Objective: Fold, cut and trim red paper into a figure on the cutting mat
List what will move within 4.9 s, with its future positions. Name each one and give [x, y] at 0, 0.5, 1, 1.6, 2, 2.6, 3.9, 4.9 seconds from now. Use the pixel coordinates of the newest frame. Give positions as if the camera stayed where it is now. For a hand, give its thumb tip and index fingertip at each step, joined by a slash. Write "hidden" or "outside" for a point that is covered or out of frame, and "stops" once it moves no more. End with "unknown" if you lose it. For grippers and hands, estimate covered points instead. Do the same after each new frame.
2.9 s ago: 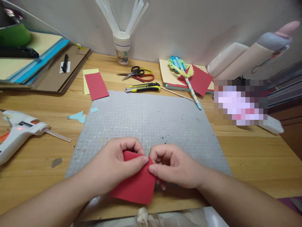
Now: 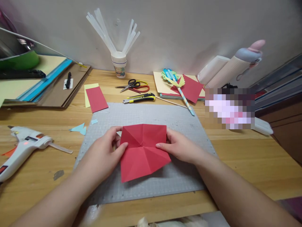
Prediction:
creased red origami paper: [143, 149] [144, 150] [145, 164] [148, 177] [149, 161] [153, 160] [154, 162] [150, 181]
left hand: [129, 142]/[126, 131] [125, 146]/[140, 146] [130, 172]/[140, 171] [136, 195]/[148, 184] [145, 173]/[140, 182] [144, 170]/[137, 181] [144, 165]/[141, 168] [133, 200]/[145, 188]
right hand: [155, 145]/[150, 135] [155, 143]/[147, 142] [169, 171]/[156, 171] [167, 185]/[154, 183] [158, 174]/[155, 167] [157, 203]/[150, 181] [159, 199]/[149, 181] [174, 193]/[160, 192]

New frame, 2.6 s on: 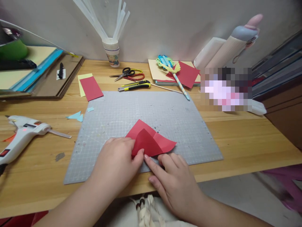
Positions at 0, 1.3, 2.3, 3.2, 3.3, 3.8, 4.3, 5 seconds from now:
creased red origami paper: [148, 141] [149, 142] [145, 157] [147, 143] [148, 143] [147, 142] [148, 143] [143, 158]
left hand: [140, 150]/[133, 159] [139, 144]/[136, 148] [130, 174]/[140, 164] [141, 151]/[134, 164] [142, 149]/[132, 162] [136, 144]/[131, 152] [138, 145]/[131, 153] [126, 178]/[143, 166]
right hand: [151, 175]/[145, 158] [153, 172]/[144, 159] [167, 166]/[154, 165] [154, 179]/[145, 163] [154, 175]/[144, 161] [149, 176]/[139, 163] [149, 176]/[140, 162] [153, 204]/[152, 190]

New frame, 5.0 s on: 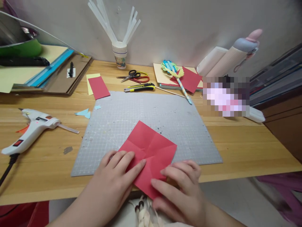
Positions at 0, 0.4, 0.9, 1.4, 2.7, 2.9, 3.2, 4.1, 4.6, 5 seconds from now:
creased red origami paper: [147, 155] [147, 155] [144, 153] [145, 149] [151, 139] [151, 140] [150, 140] [147, 152] [143, 156] [146, 146]
left hand: [130, 173]/[147, 163] [124, 168]/[137, 158] [136, 174]/[142, 167] [134, 165]/[145, 160] [139, 144]/[138, 143] [139, 145]/[139, 143] [138, 146]/[139, 142] [129, 169]/[142, 165] [134, 171]/[141, 169] [138, 160]/[140, 164]
right hand: [156, 197]/[155, 185] [178, 176]/[167, 181] [168, 156]/[160, 154] [166, 157]/[156, 157] [147, 171]/[141, 156] [155, 168]/[145, 155] [150, 170]/[143, 156] [178, 161]/[169, 167] [164, 164]/[154, 159] [173, 170]/[159, 161]

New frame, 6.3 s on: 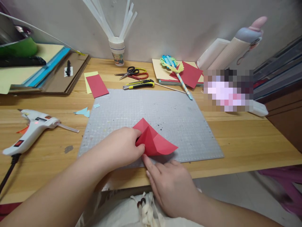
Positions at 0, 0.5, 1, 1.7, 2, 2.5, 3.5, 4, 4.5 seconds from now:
creased red origami paper: [152, 141] [148, 142] [134, 143] [143, 150] [147, 142] [148, 138] [143, 140] [139, 152] [134, 149]
left hand: [140, 146]/[134, 149] [129, 156]/[134, 154] [126, 165]/[133, 160] [128, 159]/[139, 156] [133, 154]/[140, 153] [133, 148]/[139, 151] [139, 154]/[128, 115] [132, 142]/[127, 121] [124, 124]/[123, 124]
right hand: [150, 173]/[144, 157] [154, 177]/[145, 163] [157, 164]/[143, 168] [171, 154]/[161, 157] [181, 167]/[170, 164] [170, 171]/[171, 173] [155, 126]/[153, 107] [154, 132]/[148, 121] [144, 178]/[138, 118]

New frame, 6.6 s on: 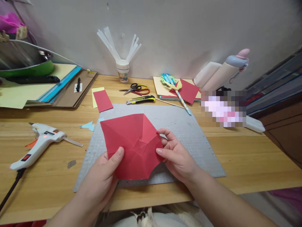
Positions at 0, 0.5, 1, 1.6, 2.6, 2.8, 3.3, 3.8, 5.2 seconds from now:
creased red origami paper: [134, 147] [137, 166] [135, 161] [138, 158] [139, 158] [138, 159] [141, 156] stops
left hand: [125, 147]/[133, 142] [139, 149]/[141, 141] [137, 157]/[145, 143] [127, 130]/[133, 132] [134, 166]/[135, 141] [134, 166]/[134, 142] [133, 163]/[134, 142] [137, 163]/[137, 137] [135, 162]/[134, 158]
right hand: [157, 150]/[157, 134] [145, 193]/[137, 141] [142, 190]/[138, 137] [137, 185]/[138, 140] [147, 173]/[140, 132] [144, 178]/[137, 134] [149, 169]/[142, 130] [146, 162]/[140, 135] [148, 161]/[146, 157]

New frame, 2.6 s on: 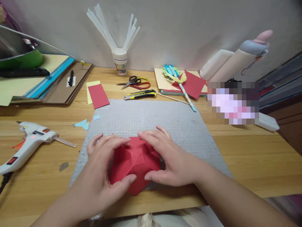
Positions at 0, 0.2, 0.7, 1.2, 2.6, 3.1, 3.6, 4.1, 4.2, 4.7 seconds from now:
creased red origami paper: [136, 164] [135, 164] [138, 162] [138, 158] [137, 161] [140, 157] [142, 147] [140, 157] stops
left hand: [131, 171]/[131, 144] [130, 171]/[130, 145] [129, 169]/[129, 146] [134, 168]/[133, 139] [131, 168]/[129, 166] [133, 160]/[139, 156] [134, 152]/[140, 148] [139, 158]/[137, 149] [144, 164]/[144, 158] [142, 160]/[143, 160]
right hand: [145, 180]/[137, 134] [142, 186]/[133, 135] [147, 176]/[138, 132] [144, 167]/[138, 137] [145, 168]/[143, 164] [150, 161]/[147, 155] [146, 151]/[145, 150] [146, 156]/[152, 160] [148, 157]/[154, 156] [147, 156]/[147, 160]

